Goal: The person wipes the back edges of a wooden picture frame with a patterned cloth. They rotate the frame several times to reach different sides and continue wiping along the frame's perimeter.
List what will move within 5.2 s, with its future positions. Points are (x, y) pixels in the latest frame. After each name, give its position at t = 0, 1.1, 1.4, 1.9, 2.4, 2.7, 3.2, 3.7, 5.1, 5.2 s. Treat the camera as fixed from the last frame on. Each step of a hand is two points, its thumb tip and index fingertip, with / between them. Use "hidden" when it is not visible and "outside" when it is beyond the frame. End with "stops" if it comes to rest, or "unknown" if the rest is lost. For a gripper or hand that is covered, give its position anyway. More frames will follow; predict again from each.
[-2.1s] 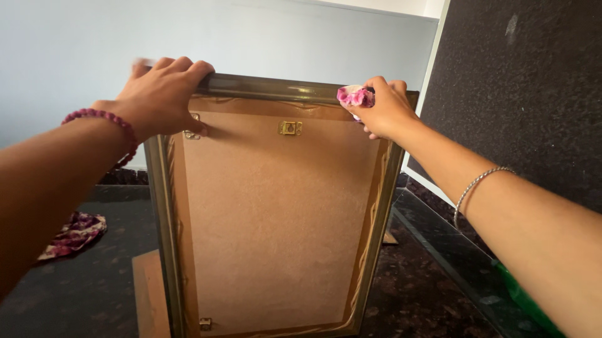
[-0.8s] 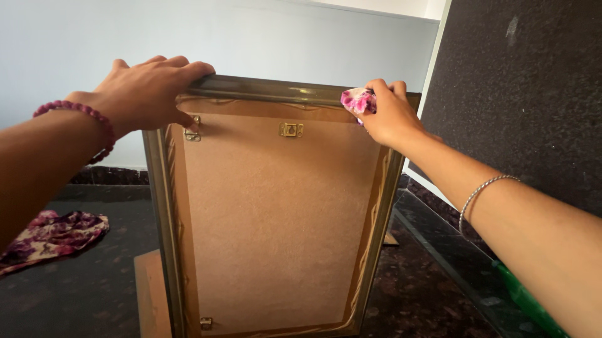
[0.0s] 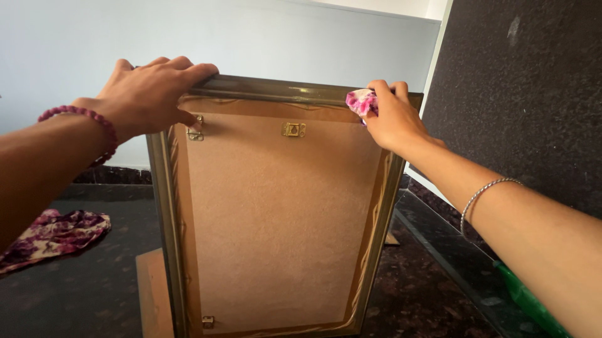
small pink patterned cloth: (361, 103) (311, 80) (267, 72) (261, 68) (185, 62) (210, 68) (250, 77) hidden hidden hidden
left hand: (202, 124)/(214, 75) (230, 109)/(217, 66) (273, 130)/(261, 43) (269, 91)/(258, 89) (175, 76)/(186, 58) (202, 60)/(182, 100) (275, 76)/(264, 93) (174, 62)/(171, 92) (265, 70)/(254, 97) (228, 65)/(220, 94)
right hand: (367, 116)/(372, 92) (319, 91)/(328, 62) (268, 82)/(287, 61) (255, 77)/(289, 38) (318, 117)/(340, 87) stops

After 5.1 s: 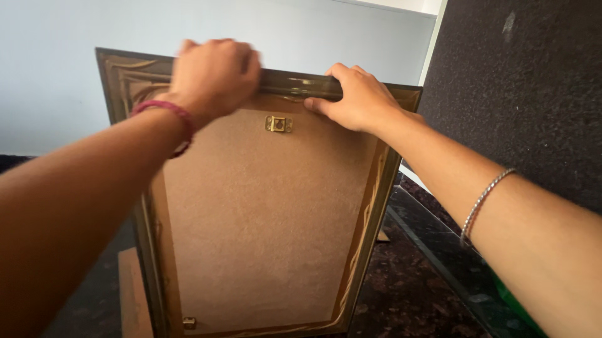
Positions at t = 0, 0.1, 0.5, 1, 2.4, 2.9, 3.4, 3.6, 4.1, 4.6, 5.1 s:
wooden picture frame: (262, 207) (262, 206) (267, 204) (265, 204) (264, 204) (268, 200) (267, 201) (267, 201) (273, 177) (252, 167) (279, 183)
small pink patterned cloth: hidden hidden (129, 43) (130, 185) hidden hidden (124, 196) (120, 194) (135, 116) (176, 57) (246, 64)
left hand: (253, 53)/(241, 83) (213, 46)/(205, 78) (97, 27)/(117, 46) (126, 142)/(159, 162) (106, 83)/(116, 91) (122, 131)/(133, 144) (166, 181)/(165, 186) (162, 186)/(153, 183) (170, 138)/(158, 129) (211, 81)/(192, 47) (274, 83)/(262, 44)
right hand: (306, 106)/(328, 79) (306, 105)/(329, 77) (308, 104)/(332, 75) (308, 104)/(331, 75) (307, 104)/(331, 74) (310, 101)/(333, 72) (310, 102)/(334, 71) (309, 102)/(333, 71) (344, 90)/(362, 73) (382, 121)/(393, 127) (380, 73)/(395, 64)

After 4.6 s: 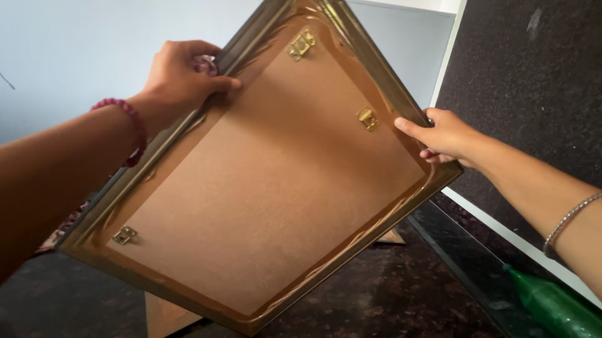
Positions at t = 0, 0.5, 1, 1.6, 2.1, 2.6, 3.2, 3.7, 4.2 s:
wooden picture frame: (271, 169) (297, 185) (328, 194) (309, 181) (302, 177) (302, 183) (293, 175) (296, 178) (302, 179)
small pink patterned cloth: (204, 66) (269, 72) (269, 90) (263, 42) (321, 13) (208, 128) (247, 75) (287, 21) (154, 144)
left hand: (236, 87)/(218, 56) (296, 89)/(284, 53) (280, 97)/(275, 93) (279, 42)/(272, 59) outside/(313, 11) (208, 114)/(211, 139) (272, 5)/(270, 23) (280, 17)/(274, 25) (154, 141)/(149, 162)
right hand: (398, 126)/(409, 132) (397, 78)/(412, 70) (437, 28)/(447, 29) (369, 7)/outside (346, 4)/outside (362, 25)/outside (325, 3)/outside (331, 13)/outside (358, 21)/outside

